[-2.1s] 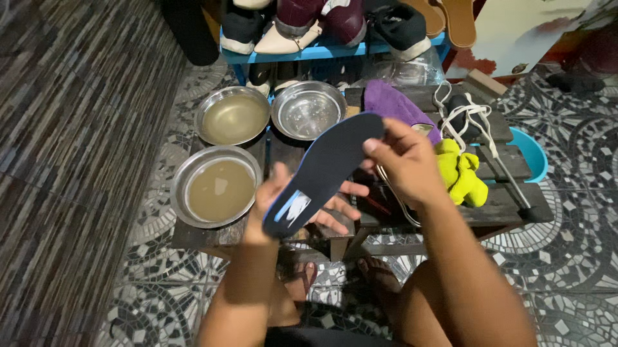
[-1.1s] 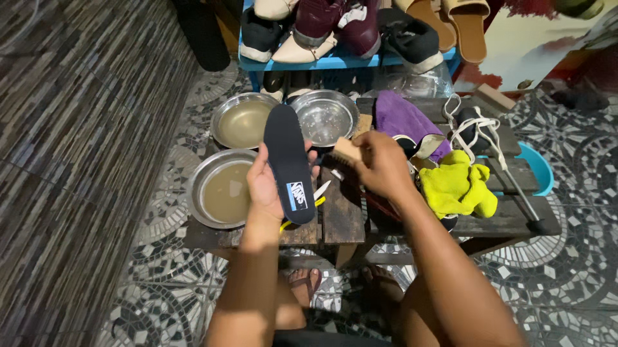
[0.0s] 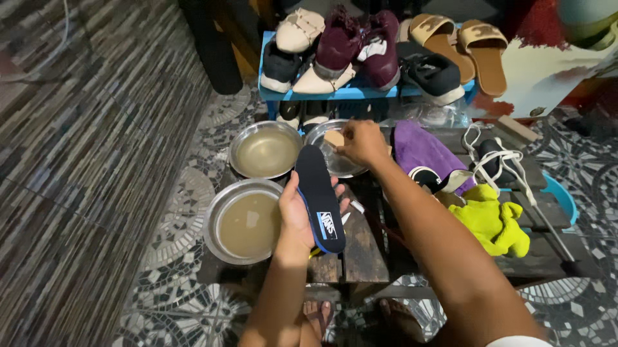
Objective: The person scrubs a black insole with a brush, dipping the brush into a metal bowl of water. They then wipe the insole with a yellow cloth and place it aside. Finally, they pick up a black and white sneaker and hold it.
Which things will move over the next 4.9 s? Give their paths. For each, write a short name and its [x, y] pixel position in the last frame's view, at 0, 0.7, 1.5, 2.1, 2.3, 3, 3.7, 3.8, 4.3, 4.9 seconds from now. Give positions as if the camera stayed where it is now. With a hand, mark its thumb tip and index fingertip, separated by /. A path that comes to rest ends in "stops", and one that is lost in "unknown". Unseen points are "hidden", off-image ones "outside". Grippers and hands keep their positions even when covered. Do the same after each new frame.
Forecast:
black insole with blue edge: [320, 199] [317, 193] [320, 194] [341, 213] [346, 215] [347, 215] [350, 221] [348, 215] [351, 215] [346, 210]
wooden scrub brush: [336, 140] [364, 114] [360, 137] [359, 202] [357, 203] [369, 195] [364, 206] [353, 230] [366, 211] [377, 211]
left hand: [297, 172]/[326, 176] [297, 167]/[325, 171] [300, 174]/[328, 169] [294, 186]/[350, 177] [290, 184]/[355, 179] [289, 184]/[360, 180] [291, 181]/[364, 186] [280, 184]/[360, 185] [283, 189]/[363, 181] [296, 190]/[351, 173]
right hand: [336, 149]/[342, 136] [374, 105]/[365, 108] [364, 146]/[368, 118] [364, 214]/[352, 202] [361, 215]/[348, 205] [359, 212]/[360, 192] [348, 231]/[349, 210] [347, 264]/[340, 242] [353, 242]/[352, 221] [365, 240]/[363, 219]

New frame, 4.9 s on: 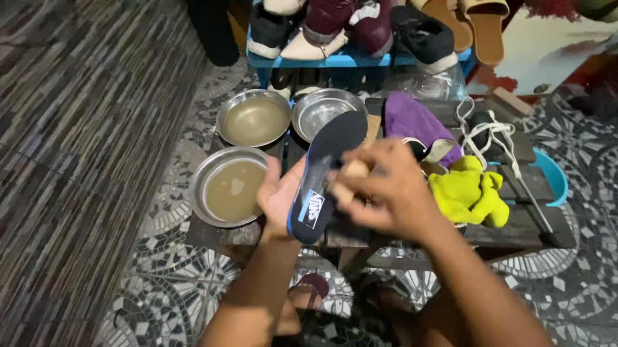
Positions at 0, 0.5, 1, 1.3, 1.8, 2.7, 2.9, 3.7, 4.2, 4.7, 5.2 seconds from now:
black insole with blue edge: [323, 176] [319, 175] [323, 175] [324, 176] [324, 176] [328, 176] [326, 175] [329, 181] [324, 183] [323, 190] [317, 192]
wooden scrub brush: [351, 176] [339, 194] [331, 198] [334, 191] [357, 165] [357, 177] [333, 198] [356, 160] [324, 191] [342, 166] [328, 180]
left hand: [273, 156]/[330, 140] [300, 186]/[320, 149] [307, 182]/[328, 142] [303, 183]/[323, 143] [307, 187]/[331, 144] [307, 181]/[332, 145] [305, 181]/[335, 146] [284, 150]/[345, 142] [267, 146]/[338, 149] [271, 150]/[341, 144] [263, 152]/[334, 152]
right hand: [338, 205]/[337, 185] [330, 220]/[324, 201] [330, 234]/[328, 213] [320, 226]/[316, 207] [344, 193]/[339, 172] [346, 202]/[337, 181] [328, 228]/[319, 206] [339, 183]/[339, 159] [318, 229]/[311, 205] [326, 186]/[330, 164] [323, 212]/[322, 194]

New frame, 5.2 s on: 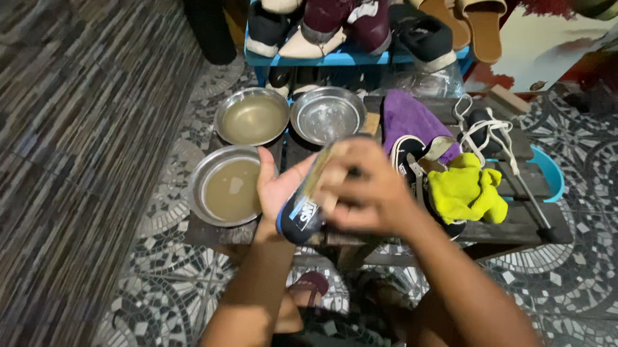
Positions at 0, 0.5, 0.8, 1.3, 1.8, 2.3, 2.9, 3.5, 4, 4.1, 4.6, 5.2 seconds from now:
black insole with blue edge: [317, 191] [320, 198] [325, 194] [326, 191] [334, 190] [325, 195] [320, 192] [317, 191] [320, 187] [318, 184] stops
wooden scrub brush: [328, 179] [332, 178] [340, 177] [344, 186] [330, 193] [344, 169] [335, 182] [323, 189] [339, 174] [320, 204] [353, 167] [353, 164]
left hand: [262, 151]/[334, 151] [268, 151]/[341, 151] [264, 149]/[345, 148] [263, 150]/[343, 150] [272, 153]/[338, 153] [262, 151]/[344, 140] [251, 149]/[342, 141] [255, 155]/[326, 152] [273, 157]/[335, 139] [261, 160]/[323, 146] [294, 205]/[325, 137] [293, 210]/[327, 131]
right hand: [324, 211]/[323, 193] [317, 204]/[321, 183] [318, 199]/[327, 176] [332, 207]/[331, 192] [315, 214]/[317, 196] [330, 187]/[330, 172] [323, 204]/[320, 185] [315, 219]/[313, 202] [323, 200]/[319, 179] [313, 239]/[305, 220] [343, 198]/[339, 177] [343, 193]/[337, 167]

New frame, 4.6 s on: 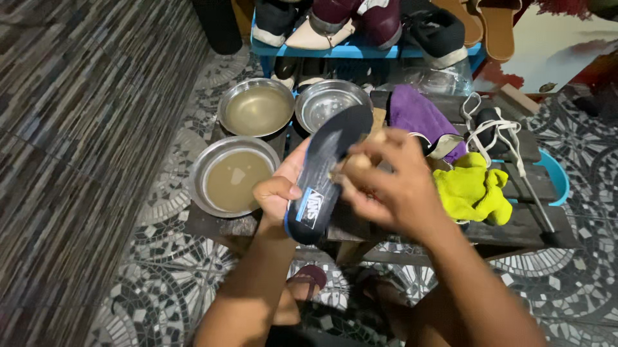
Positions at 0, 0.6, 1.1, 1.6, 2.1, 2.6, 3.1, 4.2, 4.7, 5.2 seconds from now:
black insole with blue edge: [323, 173] [320, 176] [324, 180] [330, 189] [329, 188] [329, 191] [332, 191] [334, 194] [328, 189] [322, 179]
wooden scrub brush: [358, 161] [357, 159] [330, 200] [360, 155] [344, 165] [336, 180] [349, 160] [355, 154] [333, 180] [361, 155]
left hand: [297, 198]/[330, 130] [295, 203]/[332, 123] [297, 203]/[334, 131] [302, 207]/[347, 137] [302, 210]/[343, 136] [303, 207]/[344, 141] [308, 208]/[348, 140] [304, 214]/[350, 146] [303, 207]/[348, 141] [298, 205]/[335, 132]
right hand: [347, 193]/[343, 171] [347, 188]/[341, 161] [316, 231]/[309, 213] [341, 173]/[346, 148] [329, 178]/[334, 161] [315, 201]/[320, 183] [336, 173]/[342, 152] [343, 167]/[348, 149] [323, 212]/[321, 195] [349, 172]/[348, 150]

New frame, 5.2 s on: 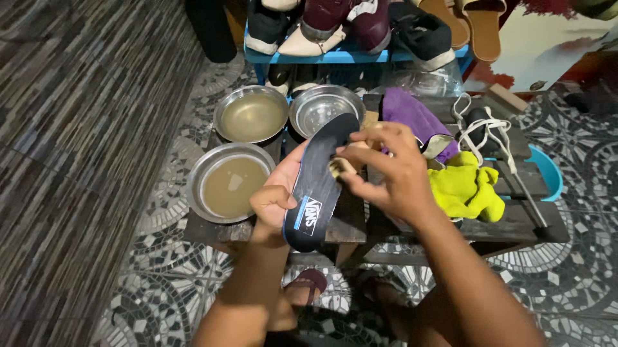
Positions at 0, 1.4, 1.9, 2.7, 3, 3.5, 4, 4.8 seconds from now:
black insole with blue edge: [317, 182] [297, 158] [360, 162] [366, 183] [357, 178] [354, 179] [335, 172] [313, 167]
wooden scrub brush: [353, 157] [335, 156] stops
yellow cloth: [464, 189] [464, 189] [460, 188] [378, 179] [368, 188] [358, 175] [330, 197] [357, 208]
left hand: [294, 208]/[329, 136] [276, 150]/[297, 133] [318, 144]/[356, 129] [354, 177]/[363, 161] [349, 177]/[354, 158] [291, 158]/[356, 142] [265, 149]/[344, 134] [295, 136]/[309, 123]
right hand: [343, 174]/[342, 153] [333, 164]/[341, 151] [437, 222]/[443, 171] [365, 179]/[358, 155] [373, 176]/[362, 150] [351, 189]/[336, 172] [327, 209]/[305, 195] [318, 224]/[310, 195]

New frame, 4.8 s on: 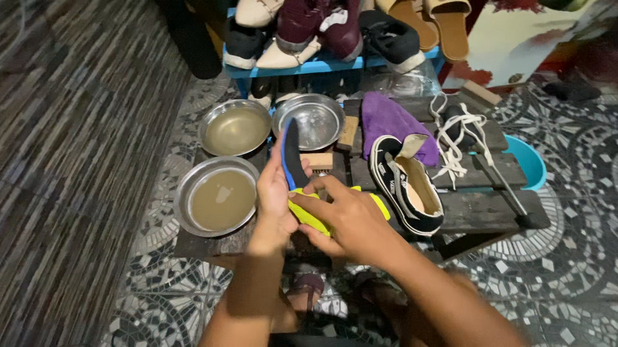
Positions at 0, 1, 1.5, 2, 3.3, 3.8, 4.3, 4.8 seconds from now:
black insole with blue edge: [295, 173] [299, 175] [304, 180] [305, 185] [293, 170] [306, 179] [310, 182] [312, 180]
yellow cloth: [330, 210] [345, 202] [338, 195] [339, 202] [363, 208] [361, 196] [347, 192] [346, 189]
left hand: [275, 144]/[289, 130] [284, 150]/[278, 140] [276, 153]/[323, 149] [284, 152]/[327, 144] [269, 148]/[297, 123] [283, 149]/[318, 131] [288, 156]/[322, 146] [297, 158]/[317, 140]
right hand: [301, 229]/[292, 201] [327, 224]/[305, 215] [319, 213]/[308, 192] [297, 220]/[286, 203] [313, 221]/[308, 208] [316, 209]/[305, 200] [305, 205]/[300, 178] [313, 198]/[314, 175]

